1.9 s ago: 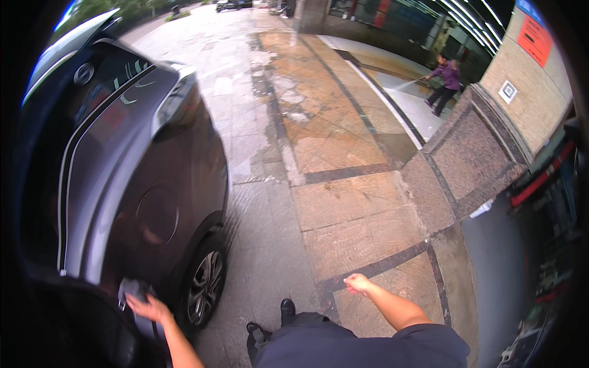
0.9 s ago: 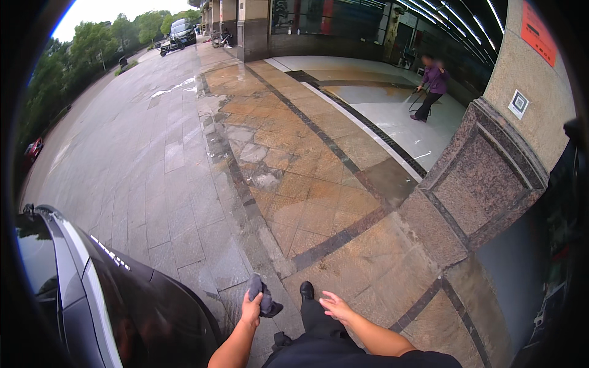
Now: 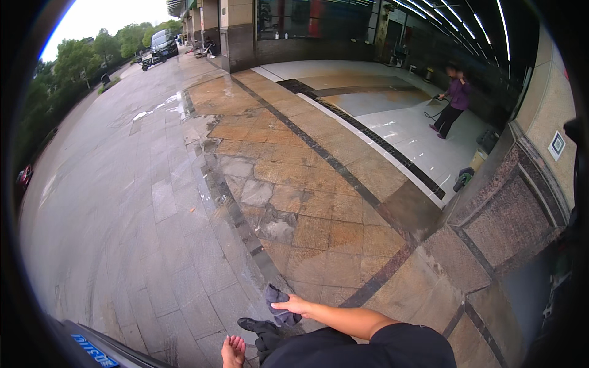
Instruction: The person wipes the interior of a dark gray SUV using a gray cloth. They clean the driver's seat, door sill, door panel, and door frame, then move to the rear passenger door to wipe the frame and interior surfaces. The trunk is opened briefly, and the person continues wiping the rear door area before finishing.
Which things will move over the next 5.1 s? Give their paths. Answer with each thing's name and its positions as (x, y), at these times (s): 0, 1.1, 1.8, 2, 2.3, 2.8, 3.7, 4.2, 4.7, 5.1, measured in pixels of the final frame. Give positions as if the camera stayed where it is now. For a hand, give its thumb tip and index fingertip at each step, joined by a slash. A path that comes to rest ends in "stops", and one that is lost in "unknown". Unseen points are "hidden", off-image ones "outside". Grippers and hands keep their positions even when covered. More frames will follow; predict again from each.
gray cloth: (281, 305) (179, 219) (130, 217) (119, 222) (99, 228) (100, 237) (91, 276) (99, 306) (116, 315) (127, 283)
left hand: (225, 336)/(233, 335) (94, 348)/(101, 353) unknown
right hand: (272, 306)/(271, 304) (172, 219)/(174, 218) (127, 220)/(134, 217) (116, 225)/(121, 223) (96, 230)/(98, 230) (97, 240)/(100, 238) (89, 279)/(92, 275) (96, 313)/(102, 313) (112, 318)/(120, 318) (127, 292)/(133, 288)

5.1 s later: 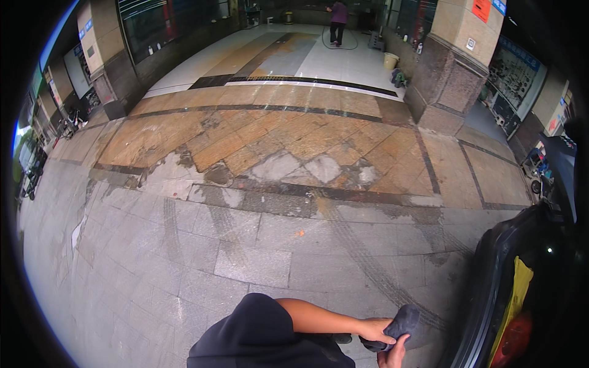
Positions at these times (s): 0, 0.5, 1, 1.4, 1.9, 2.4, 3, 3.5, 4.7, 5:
gray cloth: (394, 328) (360, 332) outside outside hidden hidden hidden hidden hidden hidden
left hand: (394, 343)/(401, 329) (350, 339)/(343, 330) outside outside outside unknown
right hand: (404, 336)/(386, 333) (384, 340)/(379, 336) outside outside unknown

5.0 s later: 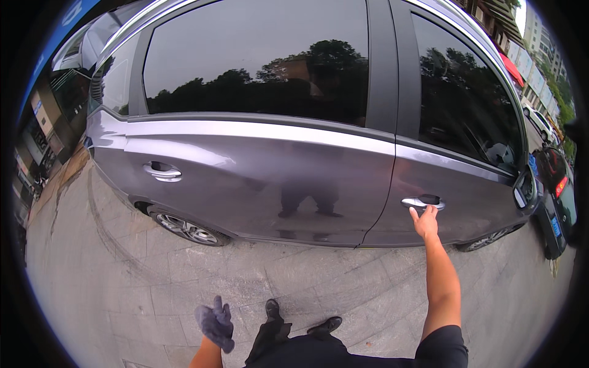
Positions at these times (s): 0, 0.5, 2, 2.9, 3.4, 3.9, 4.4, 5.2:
gray cloth: (216, 324) (239, 364) (368, 301) (384, 160) (382, 185) (412, 103) (380, 39) (387, 136)
gray SUV front passenger door: (457, 170) (455, 168) (515, 260) stops
gray SUV rear passenger door: (262, 143) (262, 143) (262, 143) (262, 143) (256, 142) (250, 150) (241, 189) (276, 203)
left hand: (204, 305)/(212, 302) (235, 355)/(234, 357) (384, 303)/(382, 303) (178, 192)/(159, 182) (176, 186)/(162, 175) (165, 216)/(148, 207) (158, 309)/(149, 304) (174, 359)/(166, 356)
right hand: (413, 209)/(430, 205) (411, 215)/(429, 204) (473, 355)/(468, 351) (392, 151)/(404, 138) (392, 185)/(392, 175) (403, 102)/(419, 86) (353, 29)/(358, 21) (397, 158)/(393, 140)

